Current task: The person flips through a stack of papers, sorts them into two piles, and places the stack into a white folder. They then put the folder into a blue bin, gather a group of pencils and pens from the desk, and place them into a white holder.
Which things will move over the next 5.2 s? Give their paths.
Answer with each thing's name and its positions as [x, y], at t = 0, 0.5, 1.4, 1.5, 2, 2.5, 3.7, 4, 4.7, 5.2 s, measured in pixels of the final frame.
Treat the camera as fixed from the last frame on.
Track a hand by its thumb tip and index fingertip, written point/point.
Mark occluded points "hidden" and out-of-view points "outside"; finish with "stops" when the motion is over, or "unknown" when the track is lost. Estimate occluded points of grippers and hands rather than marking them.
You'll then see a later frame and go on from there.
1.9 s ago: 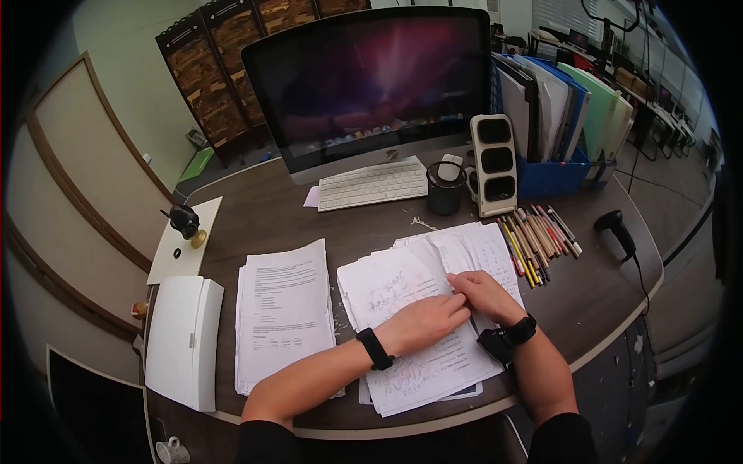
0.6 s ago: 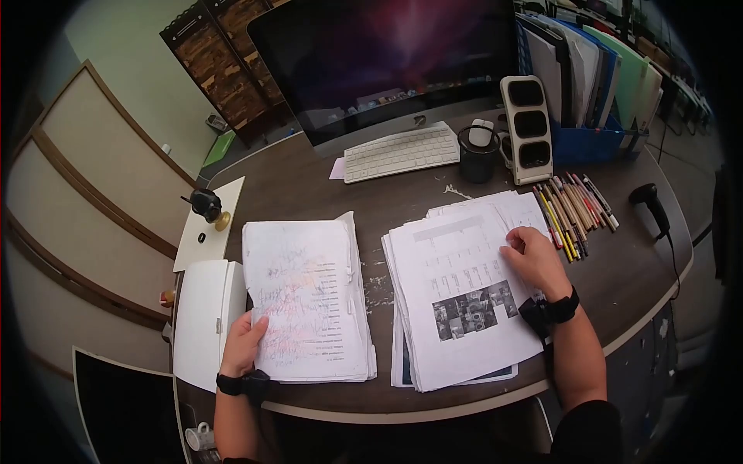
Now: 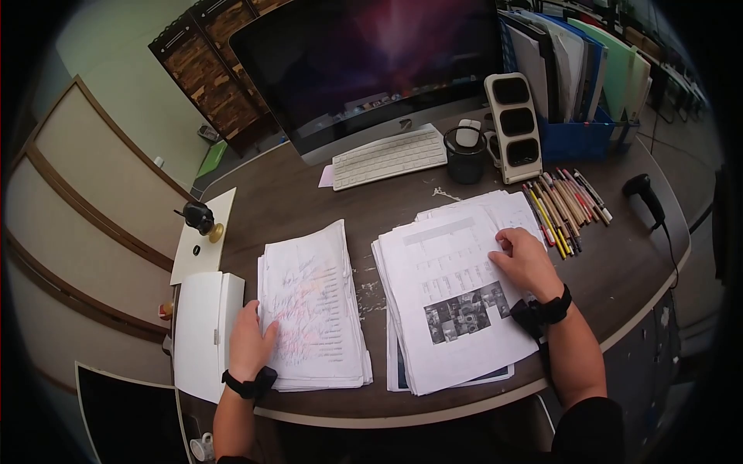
sheet with black-and-white photo collage: [455, 297] [455, 297] [455, 297] [455, 297] [459, 294] [465, 285] [388, 276] [393, 279] [407, 286] [406, 289]
sheet with blue handwriting: hidden hidden hidden hidden hidden hidden [481, 283] [481, 277] [473, 265] hidden
left hand: [273, 327]/[256, 306] [355, 257]/[336, 220] [386, 270]/[380, 241] [410, 314]/[409, 274] [416, 346]/[423, 295] [402, 332]/[399, 299] [350, 289]/[361, 278] [352, 290]/[364, 281] [362, 293]/[374, 288] [369, 301]/[378, 294]
right hand: [495, 255]/[502, 241] [489, 264]/[499, 245] [484, 268]/[497, 243] [483, 267]/[497, 242] [487, 256]/[498, 247] [499, 243]/[508, 251] [489, 260]/[501, 252] [492, 249]/[499, 247] [468, 259]/[459, 255] [467, 259]/[455, 258]

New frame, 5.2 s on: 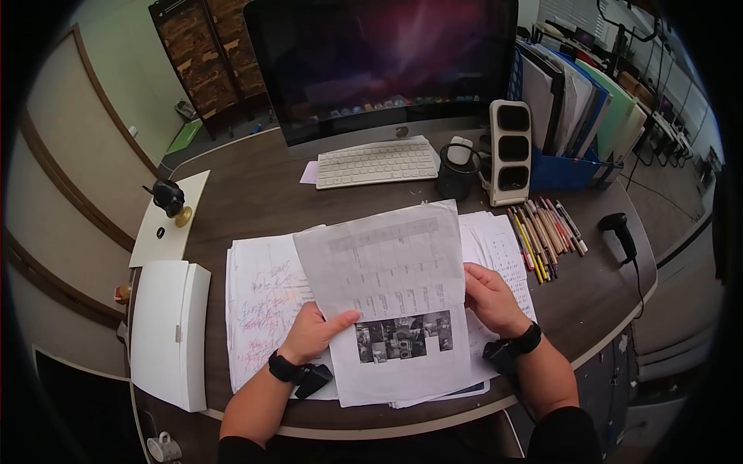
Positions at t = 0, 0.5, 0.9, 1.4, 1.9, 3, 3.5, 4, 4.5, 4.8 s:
sheet with black-and-white photo collage: [395, 302] [383, 286] [259, 297] [277, 308] [288, 311] [278, 306] stops
mostly blank sheet with faint writing: hidden hidden [434, 311] [434, 311] [434, 311] [432, 324] [405, 312] [342, 231] [380, 300] [378, 299]
left hand: [355, 312]/[362, 304] [326, 305]/[335, 294] [221, 302]/[229, 291] [244, 307]/[247, 298] [344, 410]/[359, 371] [432, 300]/[471, 261] [396, 300]/[403, 300] [305, 273]/[304, 254] [340, 311]/[342, 292] [339, 314]/[341, 293]
right hand: [459, 277]/[445, 275] [467, 274]/[461, 285] [475, 266]/[475, 264] [475, 269]/[475, 268] [481, 281]/[489, 270] [471, 291]/[474, 283] [486, 276]/[491, 266] [481, 285]/[492, 273] [483, 267]/[490, 266] [484, 260]/[486, 257]

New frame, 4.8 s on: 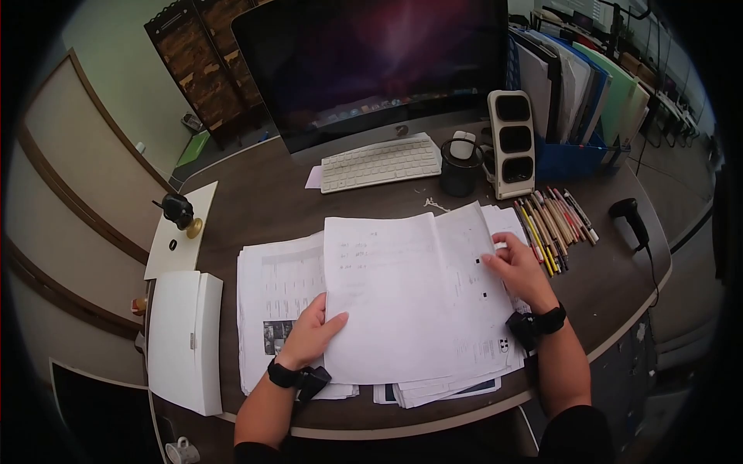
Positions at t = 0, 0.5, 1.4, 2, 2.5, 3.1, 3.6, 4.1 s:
sheet with small black squares: [467, 296] [523, 218] [388, 305] [368, 290] [292, 316] [295, 314] [268, 304] [268, 304]
worksheet with colorful tree drawings: hidden [463, 310] [463, 310] [463, 310] [463, 310] [463, 310] [454, 319] [448, 338]
left hand: [346, 316]/[348, 295] [341, 317]/[350, 301] [352, 318]/[360, 309] [316, 310]/[327, 299] [254, 327]/[255, 318] [309, 401]/[313, 361] [373, 366]/[393, 337] [464, 338]/[497, 324]
right hand: [490, 256]/[492, 253] [553, 207]/[530, 201] [445, 290]/[443, 260] [461, 274]/[460, 269] [485, 265]/[489, 261] [491, 274]/[502, 246] [483, 270]/[476, 259] [464, 289]/[453, 289]

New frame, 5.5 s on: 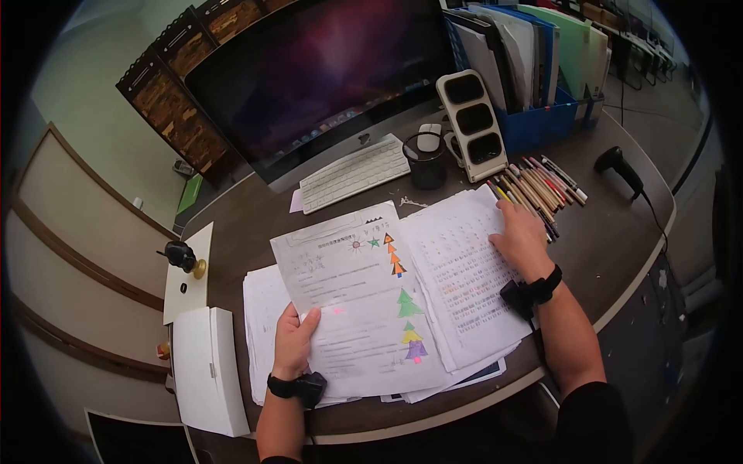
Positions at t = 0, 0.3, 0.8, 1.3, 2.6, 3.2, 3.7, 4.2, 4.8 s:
worksheet with colorful tree drawings: [360, 302] [356, 305] [349, 309] [336, 312] hidden hidden hidden hidden hidden
sheet with rows of colored characters: [464, 278] [465, 275] [471, 273] [540, 171] [381, 299] [370, 280] [280, 320] [296, 331] [292, 328]
left hand: [317, 310]/[320, 294] [321, 311]/[326, 297] [320, 312]/[327, 299] [316, 311]/[325, 300] [318, 318]/[334, 304] [319, 329]/[331, 319] [246, 346]/[256, 340] [266, 358]/[259, 351] [382, 365]/[383, 343]
right hand: [496, 239]/[501, 206] [498, 231]/[497, 196] [488, 240]/[483, 237] [520, 197]/[498, 196] [415, 299]/[414, 305] [439, 263]/[435, 274] [480, 241]/[486, 229] [479, 248]/[484, 225] [478, 251]/[484, 220]

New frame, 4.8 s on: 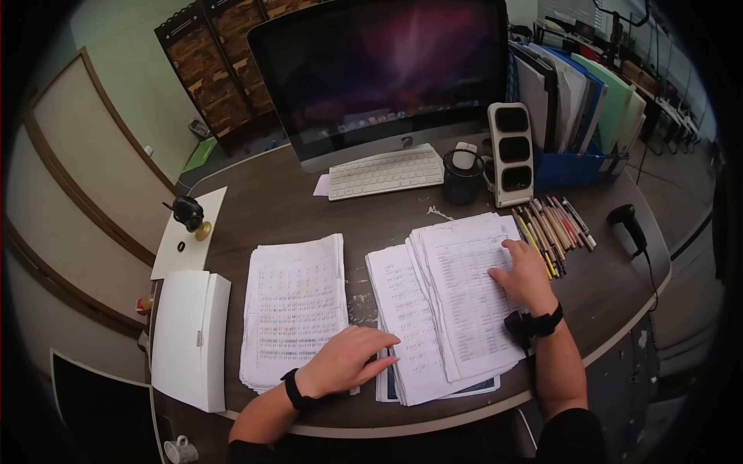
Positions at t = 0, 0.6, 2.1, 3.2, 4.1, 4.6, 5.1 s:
sheet with printed table: [474, 296] [474, 296] [409, 306] [366, 282] [294, 314] stops
sheet with two handwritten columns: hidden hidden hidden [473, 299] [470, 301] [445, 303] [399, 310]
left hand: [393, 363]/[398, 342] [379, 340]/[384, 334] [367, 324]/[377, 313] [315, 302]/[322, 283] [257, 319]/[247, 302] [361, 341]/[362, 313] [364, 329]/[369, 322]
right hand: [495, 272]/[506, 244] [505, 268]/[513, 238] [464, 285]/[457, 280] [504, 267]/[516, 238] [509, 259]/[513, 256] [494, 253]/[488, 259] [482, 263]/[477, 264]

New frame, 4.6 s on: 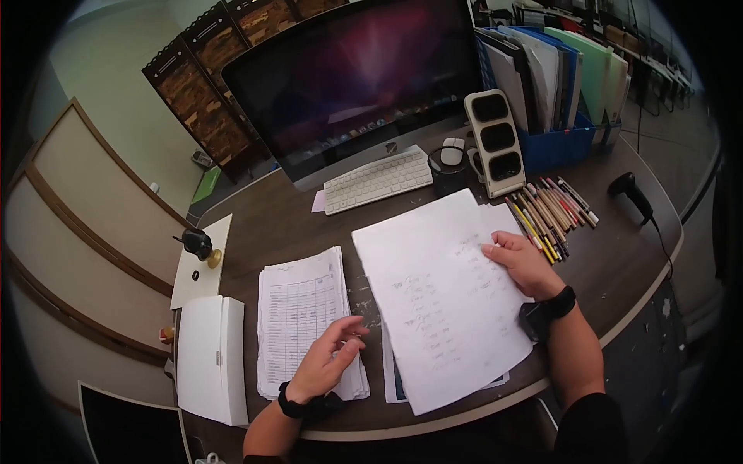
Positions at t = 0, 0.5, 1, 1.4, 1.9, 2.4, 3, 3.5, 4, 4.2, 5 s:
sheet with two handwritten columns: [441, 302] [401, 313] [386, 303] [391, 306] [392, 307] [393, 305] [390, 301] [404, 309] [405, 295] [409, 282] [293, 311]
sheet with pink and gray handwriting: hidden [481, 293] [481, 293] [472, 284] [471, 288] [467, 273] [456, 276] hidden hidden hidden hidden
left hand: [358, 346]/[359, 319] [364, 334]/[369, 327] [348, 320]/[354, 314] [351, 321]/[359, 313] [351, 322]/[360, 315] [351, 321]/[359, 314] [348, 321]/[356, 313] [359, 325]/[365, 313] [359, 326]/[365, 311] [363, 332]/[376, 324] [251, 347]/[255, 338]
right hand: [484, 246]/[479, 252] [473, 257]/[469, 259] [508, 248]/[515, 223] [507, 246]/[512, 215] [491, 251]/[493, 244] [494, 241]/[490, 236] [471, 259]/[459, 256] [450, 288]/[432, 282] [448, 283]/[442, 286] [456, 269]/[447, 267] [498, 262]/[507, 232]

